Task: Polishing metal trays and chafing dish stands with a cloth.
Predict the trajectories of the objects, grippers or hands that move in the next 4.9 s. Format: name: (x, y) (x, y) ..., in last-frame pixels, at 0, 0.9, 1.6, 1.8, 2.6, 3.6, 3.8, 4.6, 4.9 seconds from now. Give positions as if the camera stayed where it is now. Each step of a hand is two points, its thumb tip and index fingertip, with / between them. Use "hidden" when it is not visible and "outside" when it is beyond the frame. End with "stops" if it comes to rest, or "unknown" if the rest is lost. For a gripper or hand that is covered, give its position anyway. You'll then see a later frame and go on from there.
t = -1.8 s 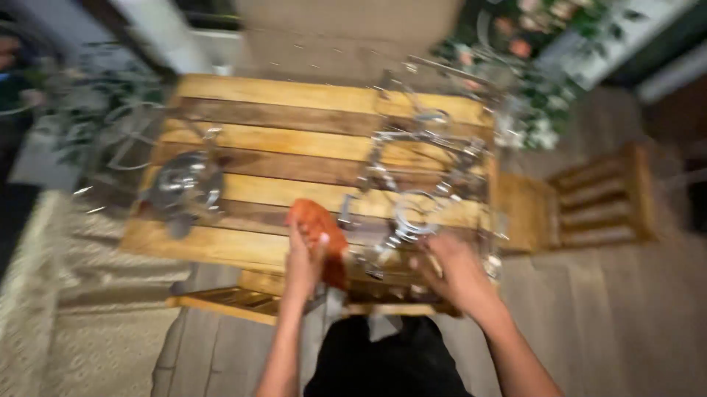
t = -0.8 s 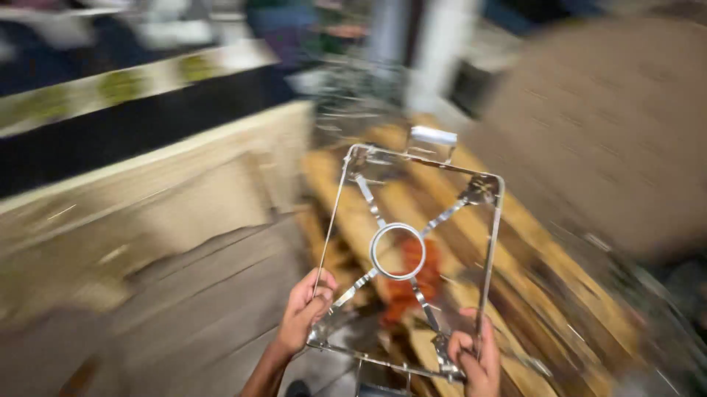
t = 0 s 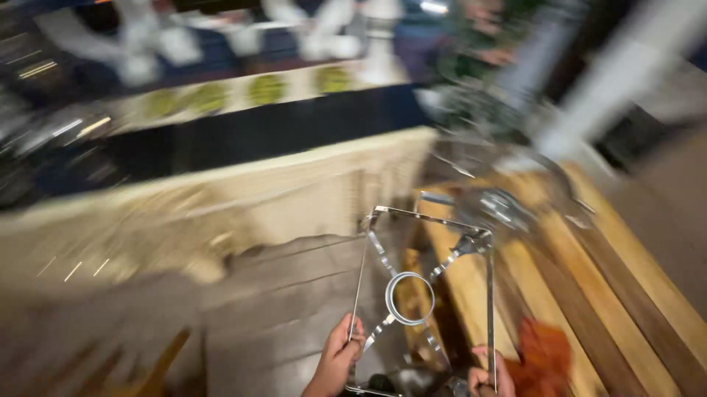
orange striped cloth: (541, 358) (541, 358) outside (572, 381) (303, 225) (295, 174) (300, 167) (275, 133) (252, 126)
square steel chafing dish stand: (410, 299) (492, 302) (521, 269) (470, 231) (216, 181) (219, 120) (248, 105) (218, 77) (214, 76)
left hand: (363, 338)/(362, 331) (430, 306)/(433, 301) (465, 295)/(467, 288) (430, 277)/(430, 271) (235, 223)/(230, 216) (243, 163)/(237, 157) (249, 151)/(245, 142) (232, 101)/(228, 101) (227, 102)/(218, 96)
right hand: (485, 375)/(477, 345) outside/(529, 385) (549, 393)/(567, 394) (545, 360)/(548, 355) (299, 184)/(291, 187) (279, 151)/(271, 153) (281, 133)/(271, 133) (230, 89)/(228, 95) (215, 82)/(210, 88)

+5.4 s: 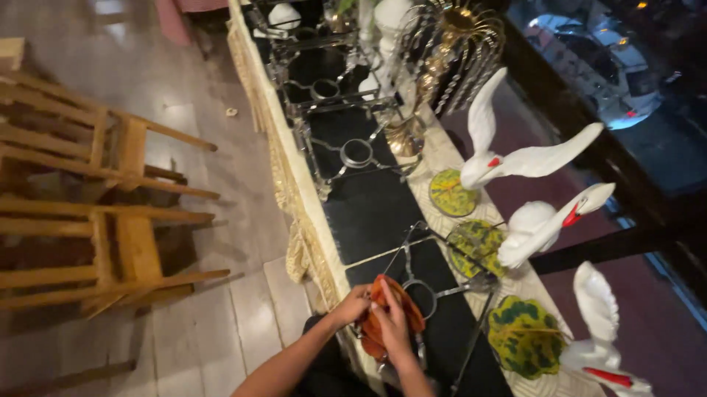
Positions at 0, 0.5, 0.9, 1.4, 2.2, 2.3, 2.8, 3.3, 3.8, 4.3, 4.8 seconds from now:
orange striped cloth: (391, 318) (392, 302) (390, 301) (385, 282) (375, 304) (374, 308) (409, 333) (406, 326) (398, 338) (470, 332) (434, 325)
square steel chafing dish stand: (416, 300) (418, 301) (416, 299) (412, 290) (405, 282) (404, 285) (406, 280) (407, 279) (414, 289) (449, 300) (445, 297)
left hand: (377, 301)/(385, 294) (368, 299)/(369, 304) (369, 302)/(370, 310) (358, 276)/(360, 285) (354, 274)/(357, 276) (354, 274)/(356, 278) (353, 260)/(359, 269) (399, 328)/(394, 312) (403, 341)/(401, 329) (394, 291)/(391, 275) (390, 306)/(376, 271)
right hand: (374, 302)/(383, 277) (392, 267)/(393, 261) (378, 280)/(380, 269) (362, 294)/(367, 269) (362, 336)/(355, 323) (359, 342)/(355, 325) (410, 362)/(416, 351) (403, 349)/(405, 341) (399, 351)/(407, 341) (484, 353)/(494, 348) (403, 358)/(417, 353)

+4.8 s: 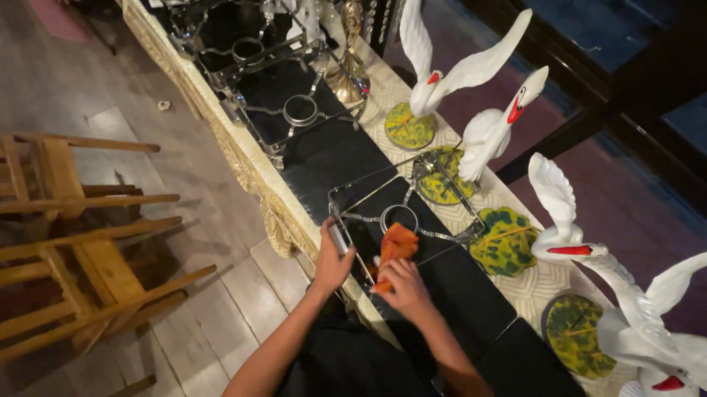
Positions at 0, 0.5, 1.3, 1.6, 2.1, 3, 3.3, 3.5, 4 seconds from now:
orange striped cloth: (395, 251) (416, 277) (407, 313) (399, 297) (410, 308) (421, 272) (407, 270) (400, 261) (391, 260)
square steel chafing dish stand: (400, 223) (407, 244) (404, 245) (412, 244) (403, 243) (387, 249) (385, 251) (380, 251) (381, 245)
left hand: (351, 247)/(328, 218) (345, 248)/(331, 212) (361, 285)/(371, 276) (357, 255)/(365, 246) (399, 295)/(400, 286) (355, 251)/(352, 235) (366, 264)/(361, 245) (361, 263)/(359, 250) (364, 255)/(362, 238)
right hand: (373, 290)/(385, 281) (429, 293)/(427, 280) (427, 303)/(421, 293) (425, 310)/(420, 302) (422, 311)/(413, 299) (439, 253)/(439, 249) (398, 231)/(402, 227) (376, 254)/(374, 250) (383, 243)/(382, 226)

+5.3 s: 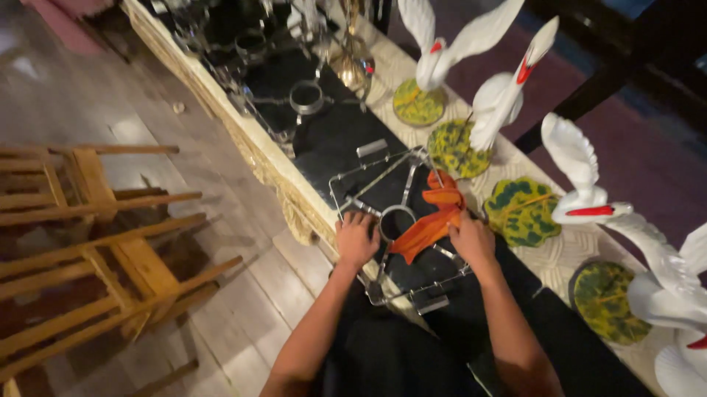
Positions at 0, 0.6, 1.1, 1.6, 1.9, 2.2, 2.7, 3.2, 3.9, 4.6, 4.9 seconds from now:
orange striped cloth: (433, 218) (438, 226) (441, 249) (437, 231) (408, 201) (395, 194) (442, 182) (387, 201) (376, 257) (239, 391) outside
square steel chafing dish stand: (398, 225) (402, 230) (403, 244) (400, 219) (382, 181) (374, 175) (374, 173) (374, 170) (375, 169) (375, 169) hidden
left hand: (376, 230)/(373, 219) (363, 238)/(365, 221) (342, 242)/(343, 234) (349, 213)/(354, 205) (340, 146)/(345, 140) (326, 144)/(338, 126) (330, 142)/(344, 118) (326, 140)/(339, 119) (328, 271)/(325, 248) outside outside
right hand: (448, 224)/(460, 217) (449, 236)/(455, 236) (452, 261)/(453, 261) (450, 236)/(449, 243) (420, 210)/(413, 220) (402, 208)/(394, 218) (446, 200)/(443, 205) (398, 227)/(402, 240) (391, 285)/(393, 293) outside/(254, 381) outside

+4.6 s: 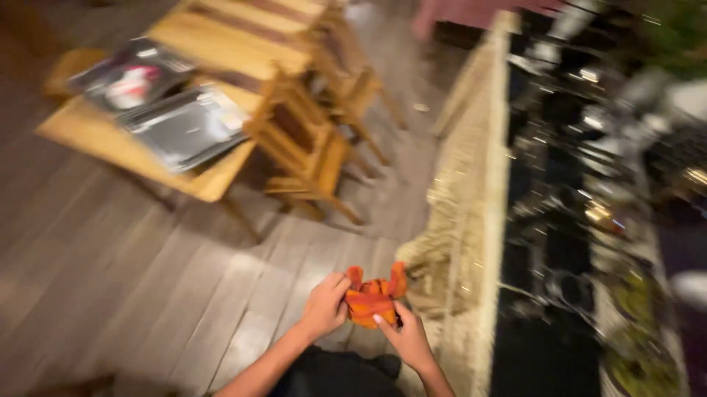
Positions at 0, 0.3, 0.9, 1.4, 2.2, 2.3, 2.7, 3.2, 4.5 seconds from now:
orange striped cloth: (373, 298) (267, 310) (169, 260) (74, 243) outside outside outside outside outside
left hand: (343, 302)/(349, 286) (232, 316)/(227, 303) (90, 292)/(70, 286) (51, 289)/(39, 297) outside outside outside outside outside
right hand: (375, 317)/(379, 304) (287, 322)/(291, 308) (214, 244)/(215, 237) (104, 202)/(100, 196) outside outside outside outside outside

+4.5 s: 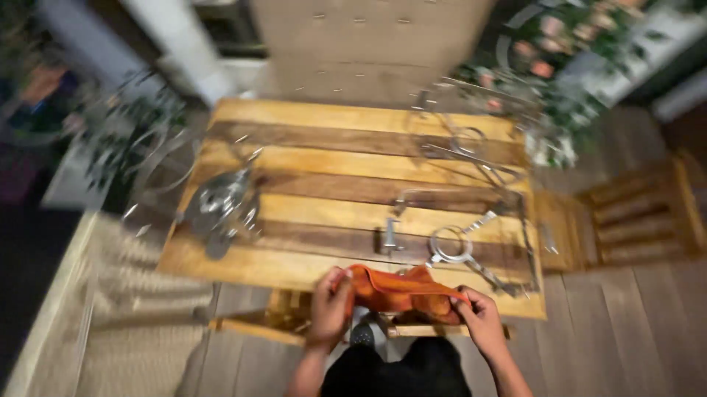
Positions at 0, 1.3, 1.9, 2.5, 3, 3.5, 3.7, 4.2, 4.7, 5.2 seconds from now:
orange striped cloth: (403, 293) (452, 296) (488, 266) (477, 291) (430, 284) (471, 295) (469, 292) (441, 285) (462, 299) (398, 288)
square steel chafing dish stand: (450, 244) (450, 244) (450, 244) (450, 244) (450, 244) (450, 244) (450, 244) (450, 244) (444, 239) (412, 245)
left hand: (351, 271)/(351, 280) (470, 308)/(454, 283) (403, 271)/(397, 247) (418, 281)/(407, 273) (410, 274)/(400, 269) (414, 281)/(403, 275) (411, 281)/(403, 272) (413, 282)/(407, 272) (410, 271)/(411, 255) (390, 279)/(392, 272)
right hand: (458, 298)/(462, 307) (458, 312)/(440, 288) (493, 250)/(480, 247) (456, 270)/(475, 281) (420, 263)/(430, 271) (461, 274)/(470, 271) (445, 271)/(457, 269) (432, 288)/(438, 277) (450, 292)/(453, 281) (394, 282)/(391, 283)

